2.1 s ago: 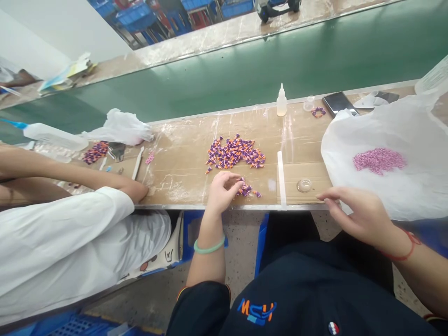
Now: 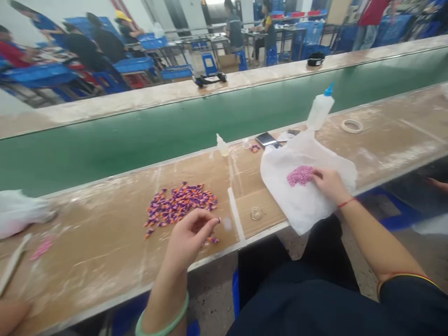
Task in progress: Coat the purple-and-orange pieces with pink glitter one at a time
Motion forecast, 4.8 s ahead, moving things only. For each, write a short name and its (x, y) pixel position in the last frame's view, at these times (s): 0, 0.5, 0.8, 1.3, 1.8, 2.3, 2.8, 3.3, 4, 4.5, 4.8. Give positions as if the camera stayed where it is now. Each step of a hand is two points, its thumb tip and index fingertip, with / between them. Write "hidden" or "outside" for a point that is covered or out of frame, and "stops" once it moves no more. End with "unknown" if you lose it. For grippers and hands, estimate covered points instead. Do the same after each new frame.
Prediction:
purple-and-orange piece: (219, 220) (238, 227) (262, 220) (286, 218) (277, 220) (268, 219) (233, 224) (238, 231) (240, 234) (244, 232) (244, 231)
tiny pink decoration: hidden (316, 175) (309, 191) (288, 215) (280, 216) (270, 216) hidden hidden (241, 232) (245, 231) (245, 230)
left hand: (218, 219)/(213, 224) (237, 223)/(233, 230) (260, 216)/(261, 219) (287, 216)/(286, 224) (276, 214)/(274, 224) (266, 216)/(263, 225) (234, 225)/(233, 225) (240, 233)/(239, 233) (240, 241)/(237, 236) (246, 240)/(241, 236) (245, 238)/(241, 237)
right hand: (311, 176)/(310, 178) (317, 171)/(318, 177) (309, 188)/(312, 195) (292, 212)/(296, 222) (282, 214)/(284, 221) (273, 215)/(274, 222) (258, 212)/(265, 216) (255, 216)/(263, 215) (250, 229)/(253, 237) (254, 229)/(257, 238) (252, 232)/(255, 239)

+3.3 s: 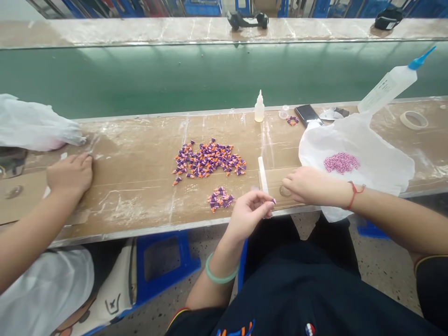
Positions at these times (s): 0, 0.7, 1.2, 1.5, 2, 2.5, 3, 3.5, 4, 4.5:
small bunch of purple-and-orange pieces with pink decoration: (221, 199) (221, 199) (221, 199) (221, 199) (221, 199) (221, 199) (221, 199) (227, 212) (235, 226) (242, 240)
purple-and-orange piece: (274, 201) (296, 204) (302, 203) (302, 203) (300, 201) (282, 215) (212, 203) hidden hidden hidden
left hand: (278, 203)/(273, 203) (300, 212)/(292, 205) (306, 212)/(299, 207) (306, 210)/(297, 207) (307, 209)/(298, 206) (289, 221)/(280, 219) (210, 207)/(211, 205) (190, 216)/(197, 219) (245, 216)/(250, 211) (247, 225)/(246, 231)
right hand: (287, 190)/(295, 192) (306, 202)/(311, 211) (312, 203)/(317, 213) (310, 205)/(315, 214) (307, 203)/(307, 213) (288, 215)/(287, 224) (255, 212)/(252, 215) (210, 215)/(201, 207) (232, 232)/(232, 235) (314, 220)/(311, 222)

